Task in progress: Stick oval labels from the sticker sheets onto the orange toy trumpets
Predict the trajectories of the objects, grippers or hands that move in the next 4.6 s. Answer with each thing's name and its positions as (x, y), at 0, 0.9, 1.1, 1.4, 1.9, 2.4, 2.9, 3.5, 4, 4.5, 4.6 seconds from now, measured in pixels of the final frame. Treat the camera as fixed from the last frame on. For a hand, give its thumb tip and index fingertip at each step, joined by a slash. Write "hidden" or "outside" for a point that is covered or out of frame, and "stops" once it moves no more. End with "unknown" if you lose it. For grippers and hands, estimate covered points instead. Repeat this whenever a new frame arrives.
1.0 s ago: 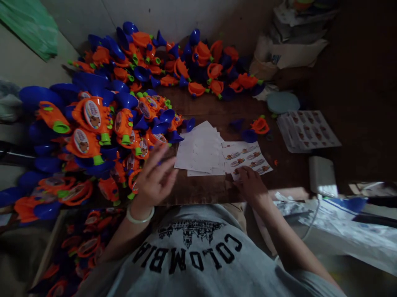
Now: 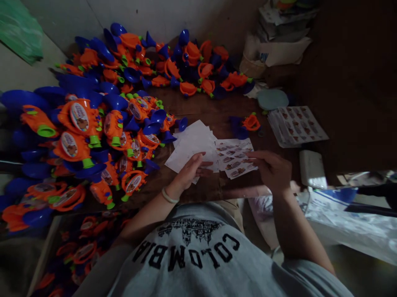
sheet of oval stickers: (236, 157) (145, 139) (142, 142) (140, 144) (152, 146) (167, 148) (178, 148) (184, 164) (182, 165) (186, 163) (188, 159)
small blue plastic cone: (234, 122) (234, 122) (234, 122) (234, 122) (232, 120) (204, 133) stops
oval cartoon label: hidden hidden hidden hidden hidden hidden hidden hidden (195, 142) (200, 145) (206, 149)
left hand: (201, 153)/(206, 154) (143, 162)/(137, 152) (140, 166)/(132, 158) (140, 167)/(133, 160) (148, 167)/(142, 161) (162, 164)/(159, 156) (173, 169)/(168, 158) (189, 174)/(188, 171) (176, 162)/(177, 164) (184, 161)/(186, 165) (185, 158)/(187, 162)
right hand: (251, 158)/(243, 157) (190, 183)/(186, 170) (196, 173)/(189, 170) (210, 152)/(198, 150) (233, 117)/(230, 114) (208, 126)/(207, 119) (198, 159)/(197, 149) (191, 169)/(188, 168) (198, 175)/(194, 156) (200, 168)/(206, 147) (205, 165)/(204, 153)

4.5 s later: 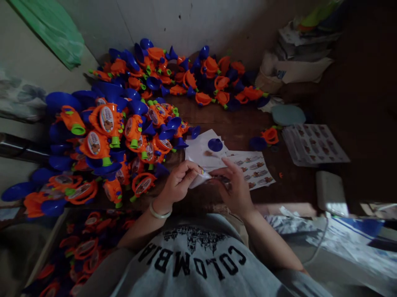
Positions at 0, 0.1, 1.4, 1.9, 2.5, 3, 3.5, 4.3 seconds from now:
sheet of oval stickers: (201, 172) (203, 169) (209, 162) (211, 161) (212, 172) stops
orange toy trumpet with blue bell: (251, 94) (251, 94) hidden (247, 112) (203, 160) stops
orange toy trumpet with blue bell: (222, 98) (222, 98) (222, 98) (225, 122) (224, 125) stops
oval cartoon label: (215, 155) (220, 160) hidden (316, 79) (280, 126) (244, 137) (243, 136) (243, 130)
oval cartoon label: hidden hidden hidden (280, 89) (236, 154) (210, 168) (211, 165) (207, 165)
left hand: (198, 170)/(198, 174) (199, 167)/(200, 171) (207, 174)/(213, 162) (210, 168)/(213, 154) (200, 167)/(199, 151) (211, 180)/(199, 157) (211, 175)/(198, 155) (205, 172)/(196, 159)

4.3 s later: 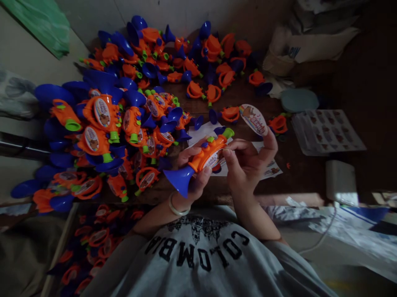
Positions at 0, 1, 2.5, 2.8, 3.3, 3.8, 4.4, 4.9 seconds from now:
sheet of oval stickers: (217, 166) (217, 166) (217, 166) (217, 166) (217, 166) (207, 154) (219, 150) (208, 156)
orange toy trumpet with blue bell: (208, 154) (203, 158) (203, 159) (203, 163) (172, 166) (185, 164) (178, 160) (178, 160)
oval cartoon label: (254, 120) hidden (207, 163) (208, 165) (174, 170) hidden hidden hidden
left hand: (210, 167)/(200, 153) (215, 172)/(205, 146) (208, 173)/(202, 156) (201, 173)/(195, 153) (184, 160)/(176, 147) (188, 159)/(194, 154) (207, 165)/(208, 149) (206, 164)/(214, 158)

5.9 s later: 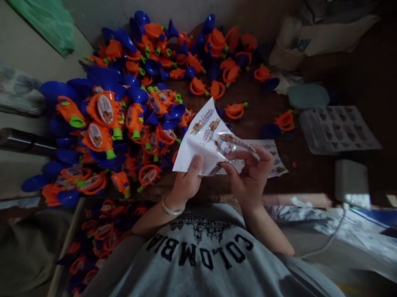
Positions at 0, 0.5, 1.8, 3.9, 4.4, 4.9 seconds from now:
sheet of oval stickers: (203, 142) (217, 153) hidden (230, 177) stops
orange toy trumpet with blue bell: (234, 111) (234, 111) (212, 159) (207, 150) (208, 151) (210, 151)
oval cartoon label: (239, 146) (231, 182) (265, 111) (264, 111) (285, 104) (252, 130)
oval cartoon label: hidden hidden (204, 119) (211, 155) hidden hidden
left hand: (199, 155)/(196, 143) (210, 152)/(200, 128) (221, 161)/(212, 142) (207, 165)/(199, 150) unknown
right hand: (220, 163)/(249, 146) (230, 186)/(230, 191) (201, 186)/(260, 131) (222, 146)/(265, 125) (233, 136)/(273, 117) unknown

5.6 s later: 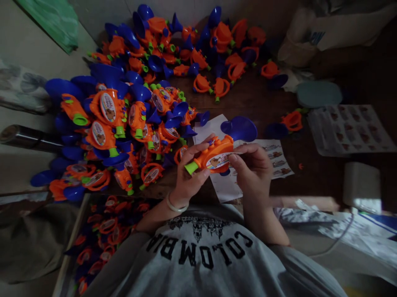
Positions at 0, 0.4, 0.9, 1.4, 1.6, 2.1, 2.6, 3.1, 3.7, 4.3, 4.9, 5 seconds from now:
sheet of oval stickers: (227, 183) (227, 183) (227, 183) (227, 183) (227, 183) (227, 183) (227, 183) (227, 183) (230, 186) (226, 190) (230, 170) (231, 168)
orange toy trumpet with blue bell: (214, 155) (216, 155) (216, 155) (164, 145) (162, 155) (156, 157) (155, 165) stops
left hand: (211, 172)/(207, 147) (214, 172)/(210, 149) (215, 171)/(210, 155) (173, 167)/(177, 162) (164, 172)/(178, 165) (172, 178)/(181, 167) (194, 181)/(201, 177) (194, 181)/(200, 173) (227, 167)/(232, 157) (217, 157)/(219, 146) (222, 159)/(228, 148) (222, 157)/(228, 147)
right hand: (228, 155)/(234, 154) (227, 156)/(234, 154) (226, 156)/(228, 154) (256, 149)/(261, 139) (242, 171)/(248, 156) (239, 175)/(244, 154) (240, 175)/(235, 151) (241, 165)/(240, 153) (234, 169)/(230, 166) (235, 185)/(230, 192) (236, 173)/(229, 166) (237, 172)/(229, 167)

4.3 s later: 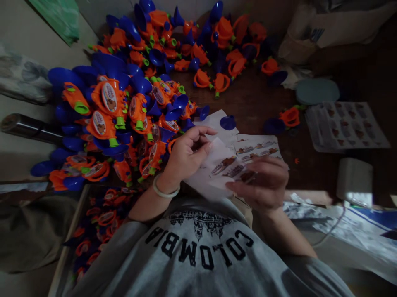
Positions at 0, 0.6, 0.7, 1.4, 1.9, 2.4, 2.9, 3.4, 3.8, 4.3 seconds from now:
sheet of oval stickers: (220, 169) (225, 153) (225, 152) (226, 153) (226, 146) (226, 146) (226, 146) hidden hidden hidden
orange toy trumpet with blue bell: (221, 83) (221, 83) (221, 83) (221, 83) (221, 83) (219, 105) (216, 145) (212, 153) stops
oval cartoon label: hidden (235, 140) (237, 141) (275, 111) (246, 41) (265, 54) (326, 98) (262, 115) (267, 115) (270, 116)
oval cartoon label: hidden hidden hidden hidden hidden hidden (238, 119) (216, 159) stops
left hand: (214, 146)/(216, 136) (220, 149)/(225, 139) (219, 148)/(225, 138) (223, 143)/(224, 141) (224, 160)/(220, 143) (226, 160)/(225, 144) (212, 150)/(214, 135) (209, 168)/(207, 147) (214, 171)/(206, 152) (213, 164)/(208, 154)
right hand: (231, 173)/(226, 178) (233, 164)/(226, 155) (234, 162)/(226, 157) (242, 148)/(271, 128) (227, 76)/(240, 49) unknown

